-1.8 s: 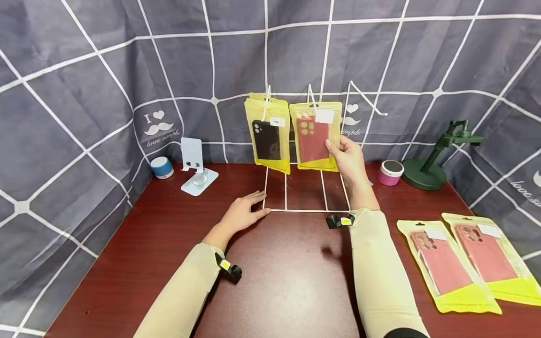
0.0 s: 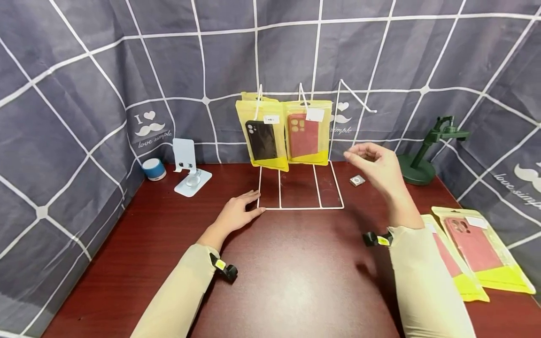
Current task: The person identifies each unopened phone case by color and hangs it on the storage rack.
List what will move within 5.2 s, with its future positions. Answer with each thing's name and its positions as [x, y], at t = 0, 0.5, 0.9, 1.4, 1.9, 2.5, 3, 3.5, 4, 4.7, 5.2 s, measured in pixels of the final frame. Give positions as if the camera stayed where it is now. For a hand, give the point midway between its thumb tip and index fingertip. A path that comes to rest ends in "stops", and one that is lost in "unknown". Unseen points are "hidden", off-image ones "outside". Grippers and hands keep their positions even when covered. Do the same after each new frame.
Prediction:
pink phone case in yellow pouch: [448, 258] [448, 258] [448, 258] [427, 265] [428, 269] [427, 276] [381, 245] [375, 248] [375, 231] [360, 218] [320, 176]
right hand: [351, 154] [395, 200] [418, 220] [408, 219] [415, 225] [413, 222] [402, 211] [397, 222] [395, 200] [389, 186] [353, 152]

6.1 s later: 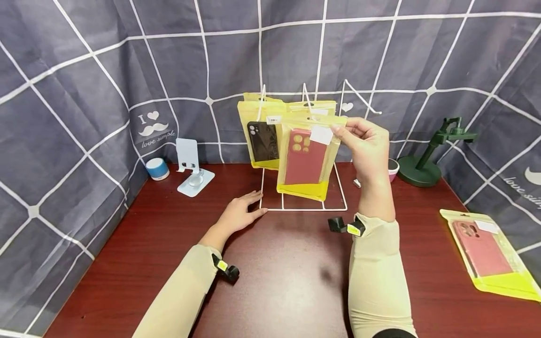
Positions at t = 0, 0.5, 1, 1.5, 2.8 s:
pink phone case in yellow pouch: [308, 157] [314, 156] [312, 155] [308, 147] [313, 140]
right hand: [337, 126] [339, 125] [335, 125] [325, 131] [326, 142]

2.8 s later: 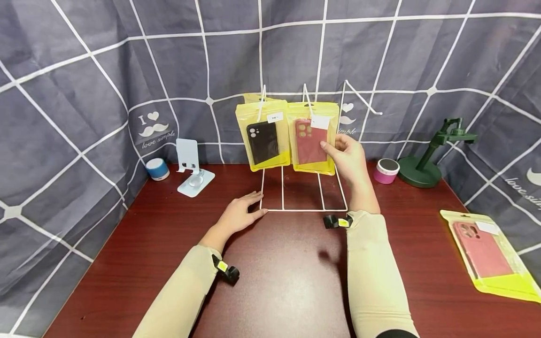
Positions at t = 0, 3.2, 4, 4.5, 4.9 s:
pink phone case in yellow pouch: [314, 140] [304, 149] stops
pink phone case in yellow pouch: [486, 253] [439, 216] [411, 197] [344, 167] [332, 160]
right hand: [326, 142] [444, 197] [417, 180] [354, 145] [336, 141]

